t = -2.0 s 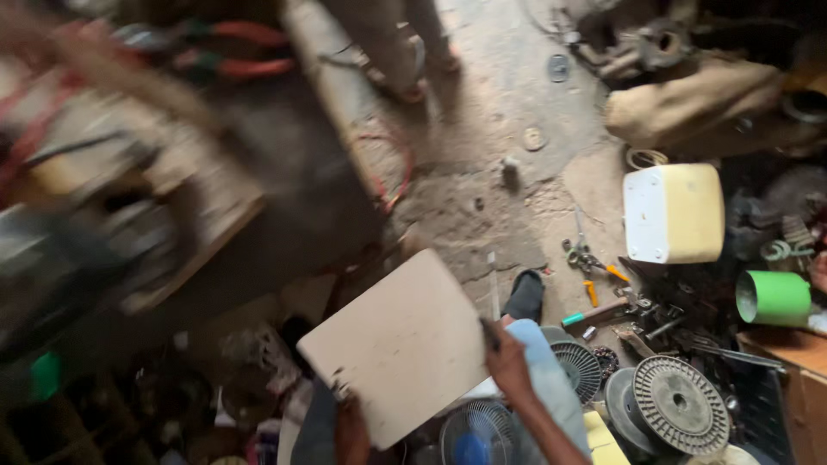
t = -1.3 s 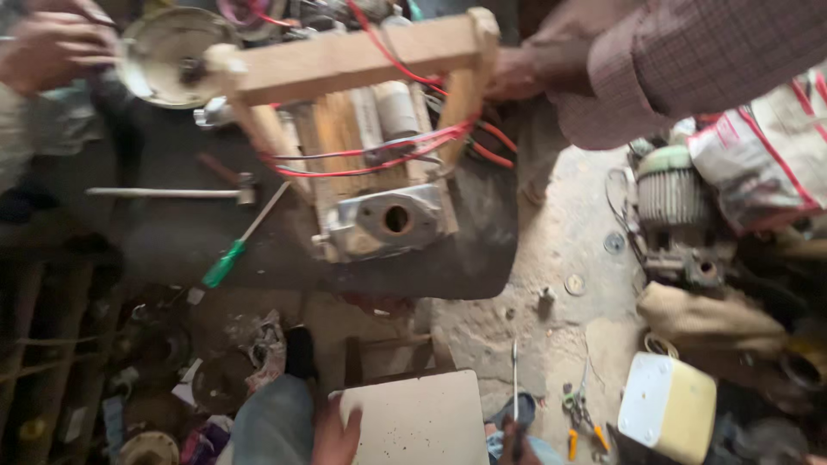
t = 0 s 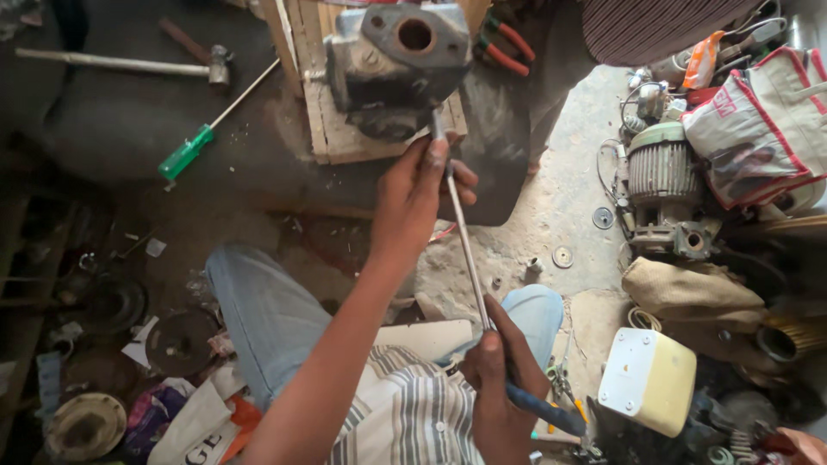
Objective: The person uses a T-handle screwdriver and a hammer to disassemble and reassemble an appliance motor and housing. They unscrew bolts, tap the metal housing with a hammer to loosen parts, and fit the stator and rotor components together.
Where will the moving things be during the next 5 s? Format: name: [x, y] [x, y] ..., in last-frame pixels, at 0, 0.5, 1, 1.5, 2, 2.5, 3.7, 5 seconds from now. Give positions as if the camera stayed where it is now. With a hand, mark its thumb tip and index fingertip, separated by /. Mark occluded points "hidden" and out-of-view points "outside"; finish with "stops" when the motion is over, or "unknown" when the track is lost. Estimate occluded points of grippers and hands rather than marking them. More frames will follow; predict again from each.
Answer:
T-handle socket wrench: [476, 284] [479, 283] [479, 278] [481, 231] [474, 267] [474, 268] [488, 276] [432, 259]
left hand: [438, 143]/[460, 139] [453, 143]/[467, 149] [458, 151]/[474, 156] [552, 334]/[551, 266] [680, 458]/[651, 411] [664, 461]/[600, 451] [473, 415]/[486, 398] [470, 293]/[467, 246]
right hand: [489, 338]/[488, 306] [507, 336]/[487, 298] [492, 340]/[491, 308] [498, 333]/[501, 303] [458, 348]/[467, 300] [459, 328]/[455, 296] [560, 364]/[598, 341] [531, 358]/[543, 343]

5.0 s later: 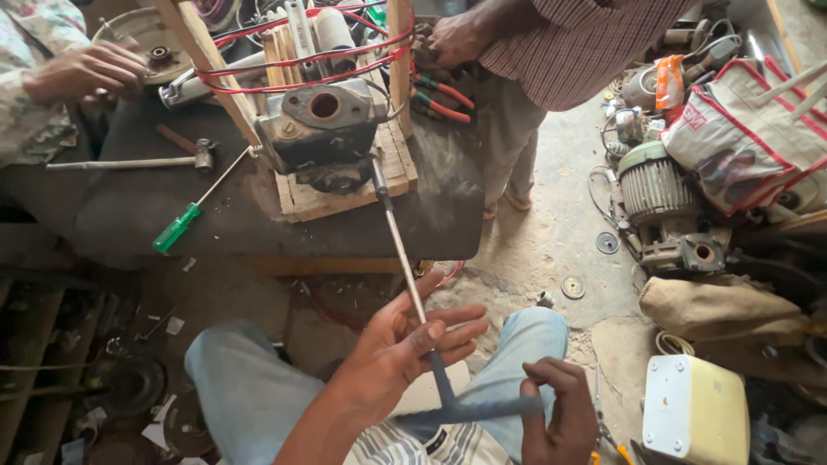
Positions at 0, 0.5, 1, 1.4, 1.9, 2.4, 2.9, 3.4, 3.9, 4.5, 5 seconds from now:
T-handle socket wrench: [413, 294] [416, 300] [409, 305] [423, 305] [437, 329] [419, 313] [413, 311] stops
left hand: [439, 319]/[442, 278] [447, 329]/[448, 268] [427, 313]/[426, 276] [437, 309]/[428, 280] [449, 322]/[456, 310] [388, 249]/[410, 246] [391, 239]/[402, 255] [394, 239]/[400, 260] [416, 413]/[409, 363] [433, 404]/[405, 428] [423, 414]/[397, 438]
right hand: [527, 385]/[535, 369] [519, 422]/[512, 406] [481, 433]/[495, 404] [459, 457]/[487, 389] [471, 441]/[494, 405] [439, 369]/[434, 354] [441, 357]/[416, 349] [448, 358]/[421, 344] [451, 375]/[434, 360] [529, 349]/[498, 375] [517, 352]/[508, 394]

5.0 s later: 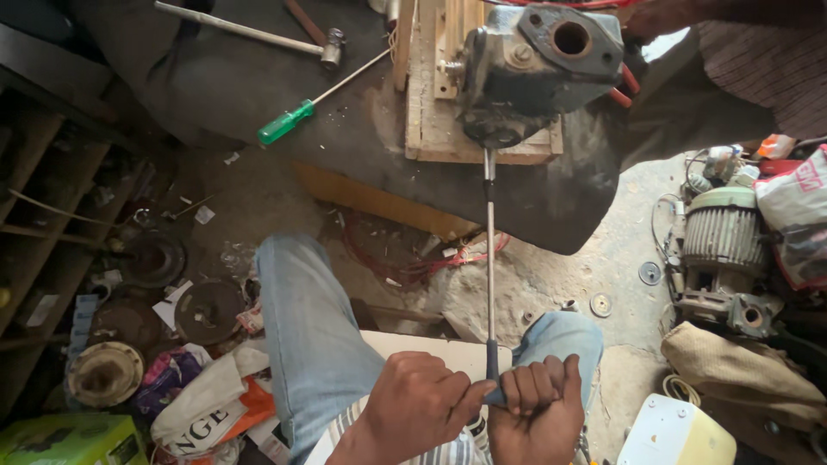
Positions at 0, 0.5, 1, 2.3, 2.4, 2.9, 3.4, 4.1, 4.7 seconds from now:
T-handle socket wrench: [491, 278] [489, 275] [494, 276] [498, 277] [498, 278] [484, 271] [482, 279] [490, 332] [500, 270]
left hand: [487, 390]/[451, 405] [478, 360]/[454, 386] [465, 328]/[498, 353] [513, 337]/[518, 325] [513, 335]/[519, 321] [510, 321]/[515, 310] [503, 306]/[513, 302] [479, 245]/[508, 256] [483, 182]/[504, 186]
right hand: [579, 356]/[560, 395] [593, 385]/[551, 421] [418, 394]/[428, 372] [510, 459]/[521, 391] [499, 452]/[490, 394] [505, 426]/[466, 393] [488, 417]/[482, 394] [484, 395]/[514, 357] [512, 348]/[504, 313]

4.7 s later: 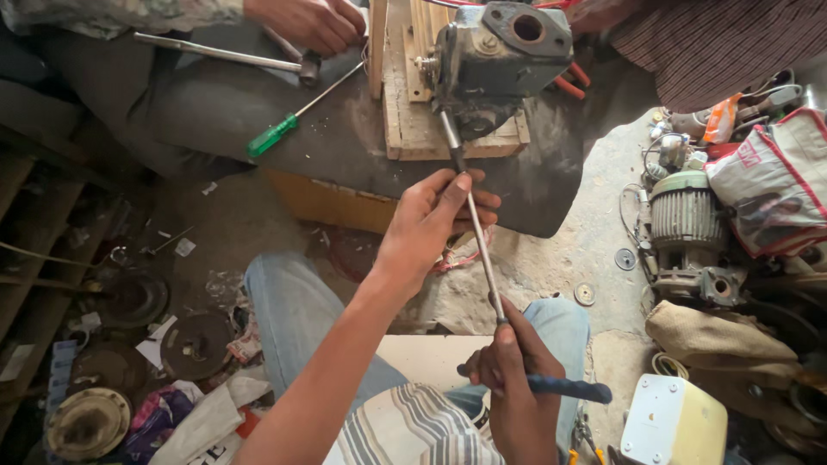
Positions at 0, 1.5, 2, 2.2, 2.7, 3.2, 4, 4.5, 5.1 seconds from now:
T-handle socket wrench: [486, 258] [455, 255] [454, 261] [459, 258] [457, 266] [457, 261] [442, 260] [434, 255] [437, 264]
left hand: [462, 179]/[480, 183] [453, 366]/[447, 340] [453, 394]/[454, 364] [457, 407]/[467, 369] [456, 398]/[474, 371] [457, 400]/[469, 376] [468, 368]/[455, 338] [458, 340]/[446, 316] [476, 334]/[471, 313]
right hand: [505, 329]/[493, 300] [562, 339]/[520, 316] [567, 324]/[542, 374] [555, 313]/[540, 367] [550, 319]/[540, 366] [546, 317]/[536, 367] [380, 360]/[408, 379] [383, 356]/[409, 367] [416, 362]/[433, 370]

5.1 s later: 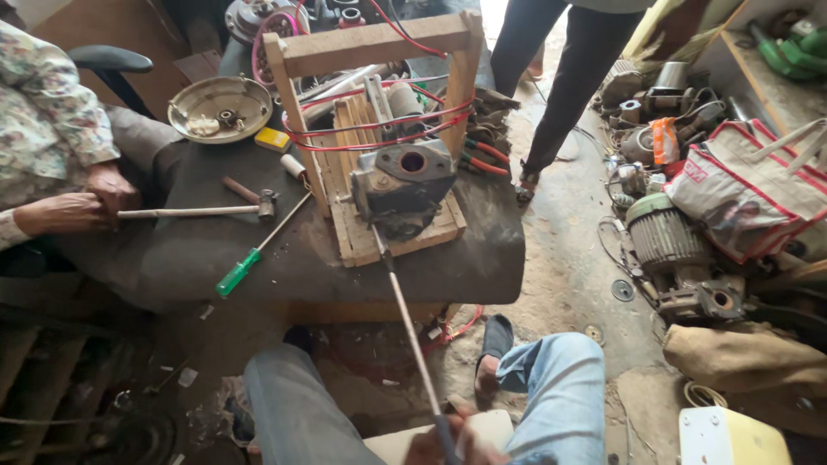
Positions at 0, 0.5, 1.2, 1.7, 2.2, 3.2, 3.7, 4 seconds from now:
T-handle socket wrench: [416, 349] [414, 340] [419, 343] [428, 358] [423, 358] [406, 368] [395, 367] [404, 371]
left hand: [469, 409]/[465, 387] [410, 398]/[433, 373] [408, 218]/[396, 163] [426, 324]/[410, 321] [419, 321]/[426, 302] [413, 315]/[417, 286] [406, 310]/[411, 280] [407, 309]/[419, 286]
right hand: [409, 455]/[427, 460] [435, 438]/[447, 440] [437, 459]/[441, 457] [461, 462]/[455, 440] [478, 393]/[447, 386] [431, 445]/[408, 412] [422, 448]/[401, 428] [409, 443]/[408, 413]

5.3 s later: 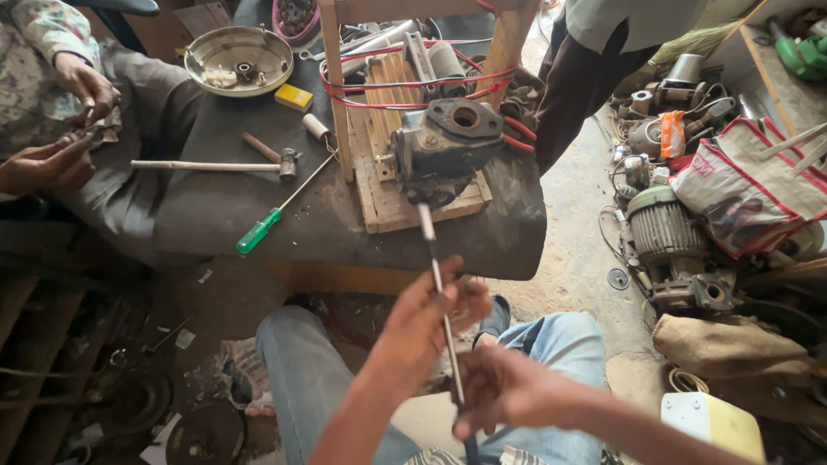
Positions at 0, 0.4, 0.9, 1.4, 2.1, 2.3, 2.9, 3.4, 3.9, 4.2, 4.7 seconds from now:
T-handle socket wrench: [448, 338] [485, 338] [588, 324] [561, 245] [519, 223] stops
stool with white seat: [429, 424] [429, 424] [429, 424] [429, 424] [429, 424] [415, 447] [428, 440] [432, 402] stops
left hand: [450, 288]/[458, 265] [471, 306]/[476, 285] [414, 263]/[403, 269] [414, 230]/[407, 237] [404, 238]/[418, 248] [409, 233]/[415, 254] [397, 263]/[403, 271] [409, 226]/[391, 239] [403, 219]/[407, 242] [390, 228]/[407, 233] [420, 224]/[405, 231]
right hand: [456, 432]/[454, 406] [500, 390]/[500, 375] [584, 323]/[592, 311] [558, 249]/[558, 235] [477, 310]/[468, 302] [414, 447]/[416, 427] [399, 410]/[395, 406] [462, 284]/[461, 289] [463, 206]/[466, 219] [460, 215]/[470, 209] [467, 216]/[474, 212]

